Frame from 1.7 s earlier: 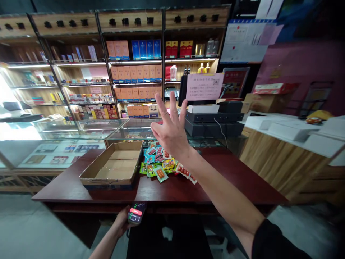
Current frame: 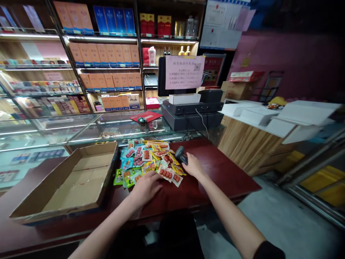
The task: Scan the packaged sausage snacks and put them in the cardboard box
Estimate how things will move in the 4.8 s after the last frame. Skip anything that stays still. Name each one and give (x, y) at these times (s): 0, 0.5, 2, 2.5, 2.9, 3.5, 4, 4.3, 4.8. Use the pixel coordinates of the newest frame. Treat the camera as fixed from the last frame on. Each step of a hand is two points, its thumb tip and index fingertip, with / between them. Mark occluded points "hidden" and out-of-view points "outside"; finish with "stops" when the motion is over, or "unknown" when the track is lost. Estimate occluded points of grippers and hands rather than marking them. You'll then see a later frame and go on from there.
handheld barcode scanner: (181, 154) (179, 144) (139, 142) (144, 135) (147, 132) (160, 124) (153, 129) (145, 136) (145, 138)
yellow sausage packet: (166, 173) (161, 164) (132, 138) (123, 137) (86, 155) (80, 175) stops
yellow sausage packet: hidden hidden hidden hidden hidden hidden (148, 150) (142, 154) (143, 154)
left hand: (161, 186)/(164, 179) (159, 164)/(161, 163) (131, 139)/(129, 142) (121, 135)/(118, 137) (87, 144)/(81, 143) (151, 152)/(147, 149) (146, 157)/(146, 151) (137, 147)/(135, 146) (142, 149)/(137, 151)
right hand: (184, 163)/(186, 155) (179, 150)/(182, 147) (136, 149)/(136, 148) (139, 142)/(140, 143) (142, 140)/(142, 141) (156, 130)/(155, 131) (150, 136)/(149, 137) (143, 143)/(144, 145) (143, 145)/(143, 145)

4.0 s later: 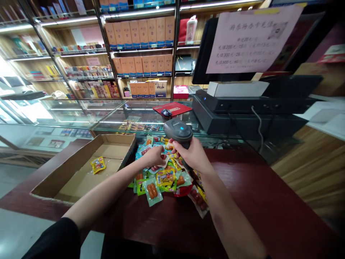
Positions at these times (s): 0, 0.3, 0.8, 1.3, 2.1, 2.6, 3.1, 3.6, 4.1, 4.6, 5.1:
handheld barcode scanner: (179, 132) (166, 140) (166, 141) (153, 150) (154, 148) (155, 148) (159, 144) (174, 136) (171, 137) (165, 141) (156, 150)
yellow sausage packet: (168, 150) (160, 153) (161, 152) (143, 130) (144, 131) (137, 129) (106, 167) stops
blue sausage packet: hidden hidden hidden hidden hidden hidden hidden (150, 158) (152, 157) (151, 151) (137, 136)
left hand: (163, 163)/(164, 155) (154, 149)/(153, 147) (161, 152)/(154, 152) (136, 129)/(137, 129) (138, 130)/(137, 131) (128, 128)/(130, 129) (94, 139)/(96, 137) (160, 144)/(158, 143) (155, 164)/(157, 154) (153, 156)/(155, 154) (138, 134)/(137, 133)
right hand: (173, 142)/(171, 142) (162, 150)/(163, 152) (162, 151)/(162, 150) (150, 160)/(150, 153) (152, 159)/(149, 152) (151, 158)/(151, 153) (153, 155)/(155, 154) (170, 145)/(169, 144) (167, 147)/(168, 148) (163, 152)/(161, 147) (157, 161)/(154, 155)

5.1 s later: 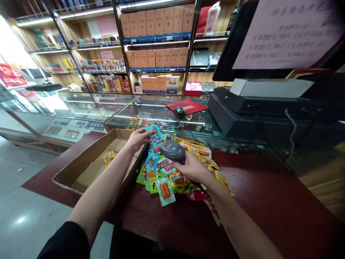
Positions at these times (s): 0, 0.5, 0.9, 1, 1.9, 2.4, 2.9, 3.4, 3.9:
handheld barcode scanner: (173, 150) (172, 149) (172, 149) (172, 149) (173, 148) (180, 144) (182, 143) (179, 144) (175, 147)
blue sausage packet: (155, 134) (156, 133) (155, 133) (156, 133) (106, 178) stops
blue sausage packet: hidden hidden hidden hidden hidden hidden (160, 147) (158, 138) (158, 132)
left hand: (155, 131)/(153, 131) (156, 131)/(155, 130) (157, 131)/(155, 130) (157, 131)/(155, 130) (103, 131)/(103, 125) (163, 142)/(162, 138) (163, 153)/(162, 147) (161, 141)/(161, 139) (162, 135)/(157, 133)
right hand: (173, 162)/(170, 155) (171, 161)/(169, 156) (172, 160)/(169, 155) (171, 160)/(168, 155) (171, 160)/(170, 154) (178, 154)/(176, 149) (181, 152)/(179, 147) (178, 155)/(176, 149) (173, 159)/(170, 153)

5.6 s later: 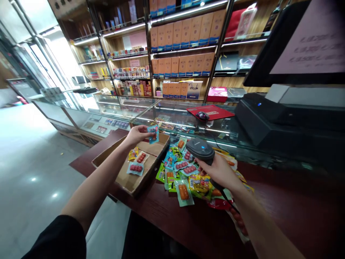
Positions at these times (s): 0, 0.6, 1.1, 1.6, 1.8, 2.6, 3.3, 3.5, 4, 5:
handheld barcode scanner: (200, 150) (206, 147) (212, 145) (209, 146) (208, 146) (200, 150) (200, 151) (201, 150) (199, 151) (213, 146)
blue sausage packet: (153, 134) hidden hidden (136, 168) stops
blue sausage packet: hidden hidden hidden (182, 162) (181, 155) (183, 143) (183, 142) (182, 139) (137, 137) (133, 153)
left hand: (156, 134)/(152, 132) (160, 141)/(159, 137) (194, 160)/(193, 155) (180, 172)/(186, 166) (181, 161)/(184, 156) (188, 148)/(184, 144) (188, 147)/(185, 144) (187, 145)/(185, 141) (139, 137)/(138, 131) (199, 160)/(197, 155)
right hand: (196, 160)/(195, 157) (200, 158)/(200, 158) (207, 156)/(207, 156) (205, 156)/(204, 152) (204, 157)/(203, 152) (199, 162)/(194, 155) (199, 162)/(196, 157) (198, 160)/(195, 155) (195, 162)/(193, 159) (210, 157)/(208, 157)

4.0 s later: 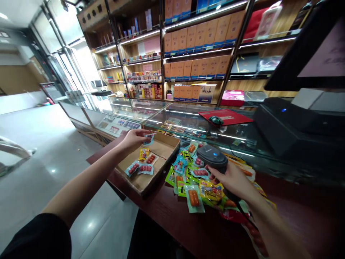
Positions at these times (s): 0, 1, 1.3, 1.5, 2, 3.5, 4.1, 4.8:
handheld barcode scanner: (212, 157) (228, 152) (226, 153) (225, 153) (220, 156) (215, 157) (213, 158) (222, 155)
blue sausage packet: (149, 139) (137, 155) stops
blue sausage packet: (200, 173) (200, 173) (200, 173) (203, 173) (196, 158) (194, 148) (170, 136) (141, 163)
left hand: (152, 138)/(150, 133) (211, 166)/(209, 161) (205, 176)/(206, 168) (202, 180)/(205, 172) (201, 165)/(200, 161) (200, 154)/(199, 149) (174, 139)/(172, 135) (160, 142)/(159, 136)
right hand: (207, 168)/(205, 164) (224, 164)/(222, 164) (223, 164)/(222, 164) (222, 165)/(220, 164) (216, 167)/(215, 165) (213, 169)/(210, 163) (210, 169)/(210, 169) (216, 166)/(215, 165)

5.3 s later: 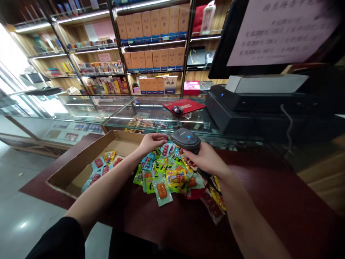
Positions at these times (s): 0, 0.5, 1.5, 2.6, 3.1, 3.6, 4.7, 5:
handheld barcode scanner: (186, 140) (182, 141) (177, 144) (165, 154) (164, 154) (165, 154) (180, 146) (188, 142)
blue sausage packet: (167, 150) (166, 149) hidden (150, 137) (149, 137) (150, 137) (100, 161) (100, 161)
left hand: (168, 142)/(167, 137) (169, 155)/(170, 145) unknown
right hand: (183, 151)/(182, 149) (181, 154)/(180, 153) (176, 156)/(175, 152) (164, 166)/(162, 157) (164, 165)/(161, 156) (164, 165)/(162, 157) (176, 159)/(175, 150) (187, 155)/(185, 147)

